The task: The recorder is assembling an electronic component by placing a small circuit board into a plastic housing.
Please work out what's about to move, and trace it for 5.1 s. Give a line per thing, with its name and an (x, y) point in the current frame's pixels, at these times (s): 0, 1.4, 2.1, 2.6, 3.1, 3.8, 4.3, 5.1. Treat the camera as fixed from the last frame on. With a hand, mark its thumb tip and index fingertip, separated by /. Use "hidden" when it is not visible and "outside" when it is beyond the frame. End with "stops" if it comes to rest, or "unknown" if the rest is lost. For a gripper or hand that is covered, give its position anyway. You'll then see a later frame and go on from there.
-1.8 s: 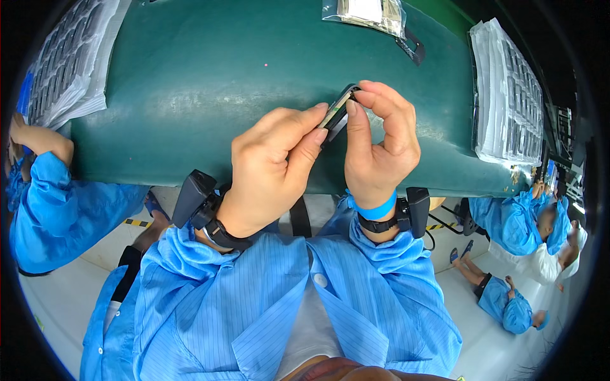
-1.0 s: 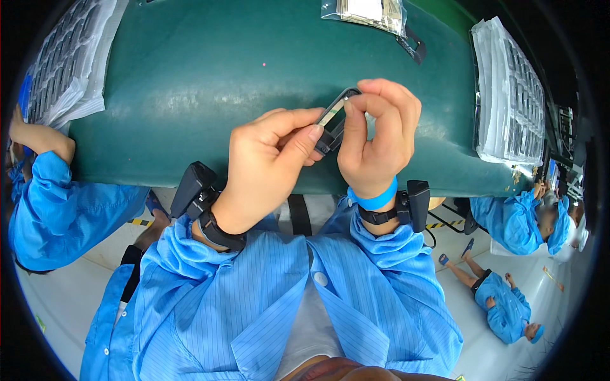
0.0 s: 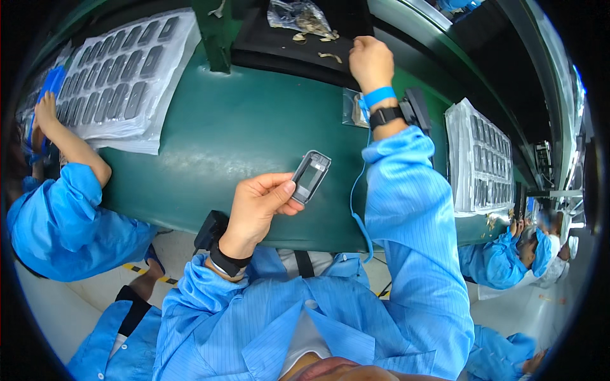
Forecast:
dark gray plastic housing with gold contacts: (310, 177) (334, 198) (334, 206) (335, 212) (338, 207) (340, 217) (330, 204) (320, 201)
left hand: (291, 183)/(297, 176) (319, 200)/(326, 196) (323, 198)/(324, 203) (329, 191)/(324, 206) (325, 215)/(332, 177) (342, 227)/(344, 191) (332, 215)/(328, 180) (314, 194)/(317, 171)
right hand: (358, 43)/(356, 43) (346, 197)/(334, 203) (346, 203)/(337, 211) (344, 208)/(343, 218) (350, 199)/(342, 208) (354, 200)/(341, 198) (352, 218)/(344, 199) (349, 219)/(342, 203)

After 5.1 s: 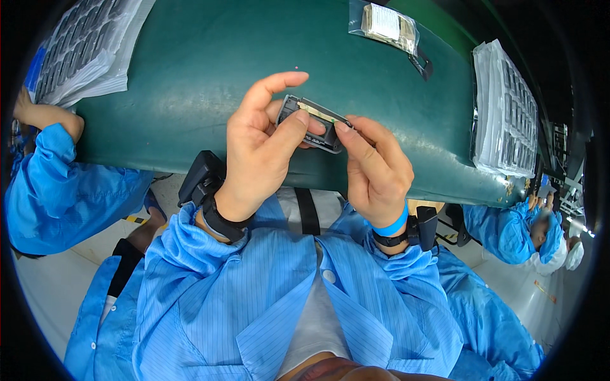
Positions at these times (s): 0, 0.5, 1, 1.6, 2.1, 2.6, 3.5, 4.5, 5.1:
dark gray plastic housing with gold contacts: (314, 124) (312, 131) (308, 144) (296, 125) (272, 101) (312, 109) (330, 139) (325, 143) (318, 148)
tan backing paper strip: (316, 112) (321, 124) (319, 126) (316, 128) hidden hidden hidden hidden hidden
left hand: (303, 112)/(308, 83) (303, 121)/(315, 94) (299, 140)/(311, 92) (288, 113)/(302, 80) (261, 89)/(270, 62) (299, 92)/(310, 75) (314, 112)/(330, 109) (306, 109)/(322, 99) (308, 111)/(324, 111)
right hand: (354, 152)/(344, 127) (351, 137)/(345, 127) (330, 134)/(321, 123) (334, 139)/(338, 133) outside (338, 107)/(328, 95) (358, 125)/(348, 129) (346, 127)/(338, 134) (320, 124)/(329, 129)

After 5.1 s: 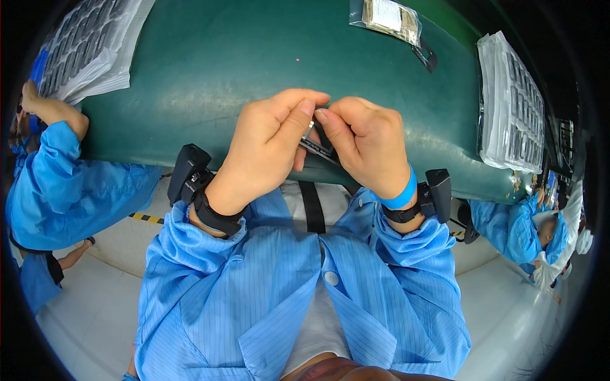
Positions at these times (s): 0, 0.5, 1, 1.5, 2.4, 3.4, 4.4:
dark gray plastic housing with gold contacts: (321, 139) (319, 131) (322, 127) (336, 135) (344, 149) (341, 127) (310, 123)
left hand: (310, 102)/(327, 102) (303, 94)/(323, 93) (297, 86)/(316, 87) (320, 112)/(323, 113) (346, 130)/(330, 132) (309, 107)/(330, 99) (295, 117)/(306, 104)
right hand: (323, 115)/(332, 120) (347, 125)/(328, 100) (364, 125)/(337, 111) (375, 127)/(361, 147) (373, 131)/(363, 149) (382, 125)/(365, 139) (322, 119)/(318, 123)

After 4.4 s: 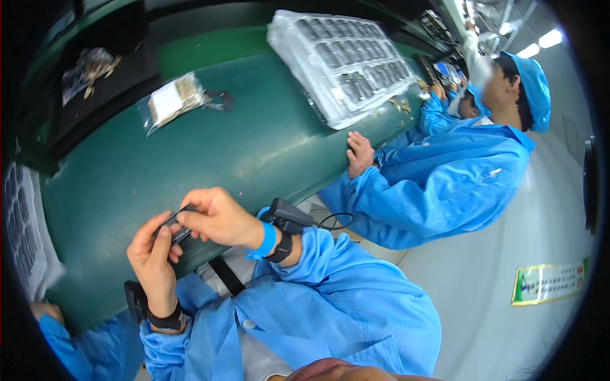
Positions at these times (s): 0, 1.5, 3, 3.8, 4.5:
dark gray plastic housing with gold contacts: (177, 225) (179, 236) (408, 105) (426, 99) (443, 96)
left hand: (165, 228)/(167, 214) (179, 236)/(182, 210) unknown
right hand: (180, 216)/(182, 221) (191, 232)/(190, 230) (412, 119)/(402, 115) (425, 115)/(416, 113) (425, 110)/(413, 109)

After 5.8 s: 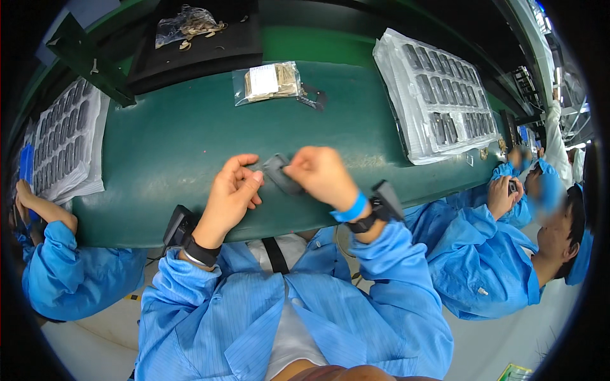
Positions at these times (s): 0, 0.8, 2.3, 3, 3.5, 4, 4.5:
empty gray plastic housing: (281, 174) (239, 146) stops
black flexible circuit with tan backing: (309, 97) (311, 96) (293, 170) (290, 222) (284, 217) (282, 219) (271, 197)
left hand: (258, 176)/(257, 161) (243, 150)/(240, 140) (288, 164)/(292, 161) (282, 205)/(285, 204) (280, 202)/(283, 202) (280, 204)/(274, 174) (259, 186)/(255, 165)
right hand: (289, 171)/(295, 171) (320, 104)/(323, 101) (319, 173)/(310, 178) (299, 202)/(298, 204) (293, 203)/(296, 197) (291, 200)/(293, 199) (297, 201)/(305, 175)

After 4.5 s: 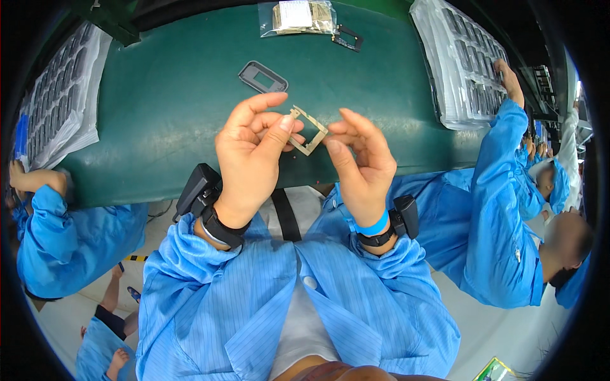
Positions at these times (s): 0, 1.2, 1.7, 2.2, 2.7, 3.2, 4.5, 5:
black flexible circuit with tan backing: (306, 130) (310, 147) (305, 145) (299, 139) (300, 142) (299, 143) (314, 130) (325, 122)
left hand: (289, 119)/(285, 95) (298, 140)/(296, 130) (293, 132)/(291, 128) (292, 137)/(287, 99) (285, 134)/(288, 121) (295, 137)/(295, 129) (296, 136)/(297, 113) (305, 119)/(307, 108)
right hand: (331, 142)/(344, 112) (331, 144)/(332, 138) (323, 138)/(323, 137) (318, 137)/(320, 122) (316, 129)/(313, 127) (312, 135)/(309, 130) (342, 111)/(339, 107) (347, 115)/(346, 111)

